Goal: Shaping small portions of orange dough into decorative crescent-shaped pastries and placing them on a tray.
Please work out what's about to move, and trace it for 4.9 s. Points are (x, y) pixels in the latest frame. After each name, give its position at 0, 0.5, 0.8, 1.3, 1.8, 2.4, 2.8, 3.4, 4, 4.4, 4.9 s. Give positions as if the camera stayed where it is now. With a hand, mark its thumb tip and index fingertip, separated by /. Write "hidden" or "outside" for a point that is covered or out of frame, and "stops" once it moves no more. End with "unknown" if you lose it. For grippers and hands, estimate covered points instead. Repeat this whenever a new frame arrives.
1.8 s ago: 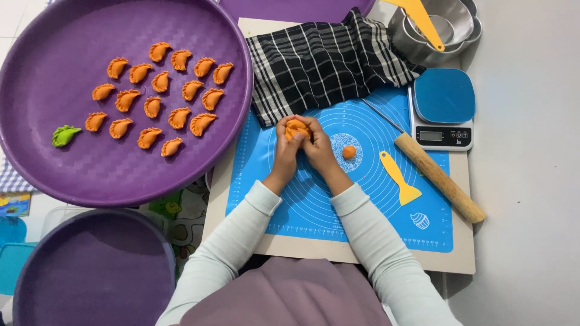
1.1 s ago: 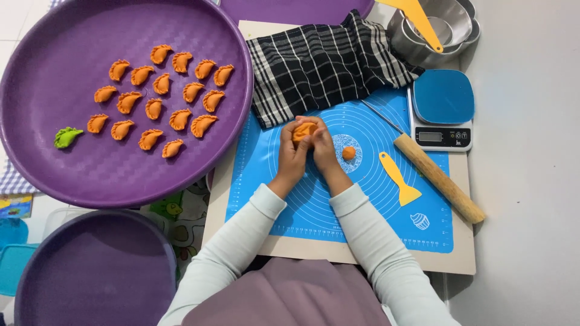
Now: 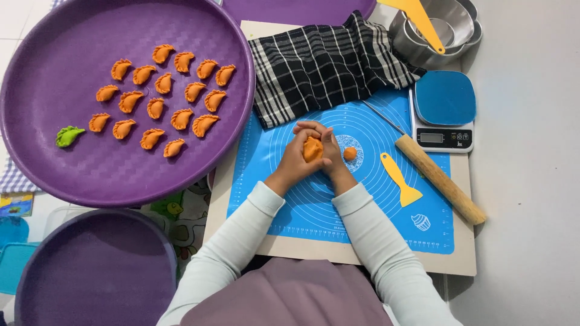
left hand: (334, 164)/(320, 135) (338, 156)/(327, 138) (335, 153)/(325, 136) (321, 142)/(311, 134) (311, 149)/(308, 146) (278, 134)/(283, 113) (290, 139)/(296, 114) (306, 134)/(309, 120) (318, 154)/(316, 131) (325, 151)/(322, 135) (321, 162)/(324, 146)
right hand: (337, 128)/(298, 123) (335, 119)/(302, 133) (334, 114)/(300, 134) (356, 121)/(307, 113) (339, 123)/(302, 120) (300, 149)/(299, 136) (306, 125)/(314, 141) (325, 124)/(324, 141) (303, 185)/(307, 124) (320, 169)/(315, 115) (334, 126)/(295, 123)

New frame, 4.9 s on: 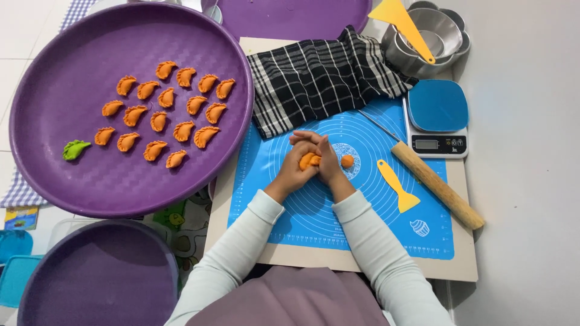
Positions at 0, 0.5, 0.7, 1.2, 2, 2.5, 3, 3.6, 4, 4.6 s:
large lump of orange dough: (309, 161) (311, 154) (312, 151) (314, 144) (300, 138) (305, 137) (308, 139) (308, 144) (296, 148) (293, 152)
left hand: (319, 169)/(322, 153) (297, 154)/(278, 124) (302, 151)/(289, 125) (323, 155)/(306, 128) (299, 137)/(295, 127) (306, 142)/(300, 126) (315, 160)/(298, 124) (315, 151)/(301, 127) (311, 152)/(296, 119) (312, 143)/(309, 151)
right hand: (331, 134)/(294, 132) (287, 146)/(284, 158) (300, 140)/(300, 160) (341, 126)/(316, 131) (306, 139)/(304, 123) (316, 133)/(307, 125) (307, 136)/(306, 123) (320, 134)/(309, 132) (315, 158)/(293, 124) (302, 171)/(303, 121)

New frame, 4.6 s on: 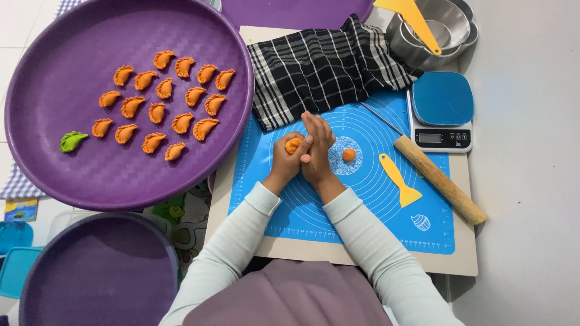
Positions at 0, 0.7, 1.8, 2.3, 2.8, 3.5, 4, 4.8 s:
large lump of orange dough: (294, 146) hidden (312, 141) (300, 143) (301, 138) (299, 143) (301, 139) (295, 141)
left hand: (313, 137)/(310, 145) (285, 138)/(300, 116) (319, 148)/(319, 128) (298, 138)/(304, 126) (303, 136)/(301, 123) (304, 137)/(303, 125) (301, 135)/(301, 123) (307, 138)/(301, 122)
right hand: (303, 165)/(304, 114) (298, 171)/(295, 155) (331, 140)/(317, 118) (300, 148)/(299, 116) (296, 135)/(296, 120) (292, 143)/(287, 131) (302, 130)/(294, 125) (295, 149)/(289, 128)

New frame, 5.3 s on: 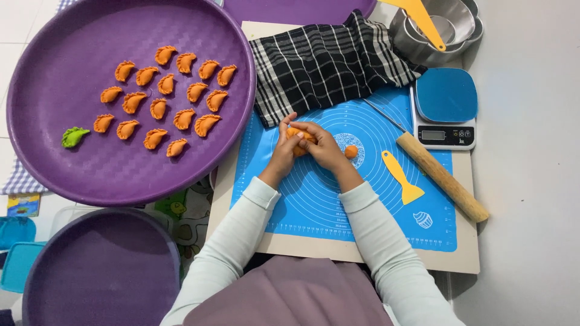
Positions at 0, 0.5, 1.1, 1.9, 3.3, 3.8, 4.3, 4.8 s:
large lump of orange dough: (300, 139) (302, 135) (306, 142) (308, 159) (315, 157) (310, 152) (306, 148) (304, 140)
left hand: (300, 135)/(295, 115) (315, 142)/(302, 114) (320, 155)/(307, 117) (318, 149)/(314, 117) (327, 153)/(328, 149) (315, 140)/(318, 142) (308, 128)/(315, 136) (299, 123)/(312, 127)
right hand: (295, 142)/(290, 125) (302, 128)/(296, 120) (336, 134)/(309, 122) (312, 152)/(309, 152) (355, 136)/(327, 148) (351, 111)/(332, 124) (366, 122)/(338, 138) (321, 122)/(333, 109)

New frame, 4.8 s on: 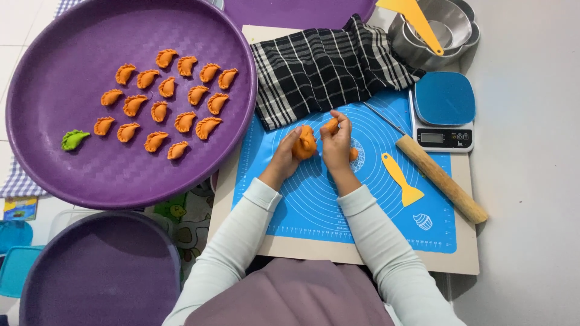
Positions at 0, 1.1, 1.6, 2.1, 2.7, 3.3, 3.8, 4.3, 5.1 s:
small piece of orange dough: (334, 129) (331, 125) (333, 122) (329, 126) (339, 126) (340, 124) (334, 124) (359, 110) (446, 103)
right hand: (322, 125)/(333, 112) (327, 121)/(327, 112) (344, 121)/(329, 114) (325, 123)/(324, 117) (330, 119)/(336, 117) (346, 119)/(334, 118) (344, 118)/(327, 114) (365, 108)/(365, 94) (457, 100)/(458, 88)

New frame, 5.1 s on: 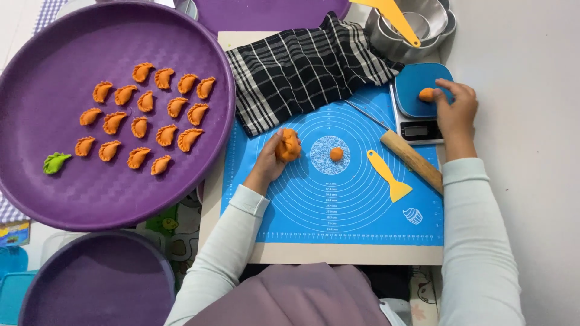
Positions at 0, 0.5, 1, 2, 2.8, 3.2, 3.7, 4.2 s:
large lump of orange dough: (288, 146) (288, 147) (288, 146) (293, 153) (292, 156) (288, 147) (294, 161) (291, 160)
small piece of orange dough: (427, 94) (427, 95) (426, 95) (310, 141) hidden hidden (301, 150) (318, 136)
left hand: (281, 129)/(296, 134) (282, 129)/(296, 134) (282, 128)/(296, 133) (288, 137)/(302, 141) (295, 142)/(301, 146) (281, 128)/(296, 139) (303, 157)/(306, 152) (302, 157)/(307, 155)
right hand: (437, 91)/(437, 79) (448, 120)/(442, 114) (424, 111)/(434, 94) (309, 148)/(315, 136) (318, 140)/(315, 144) (293, 151)/(291, 150) (291, 169)/(291, 139) (321, 139)/(318, 123)

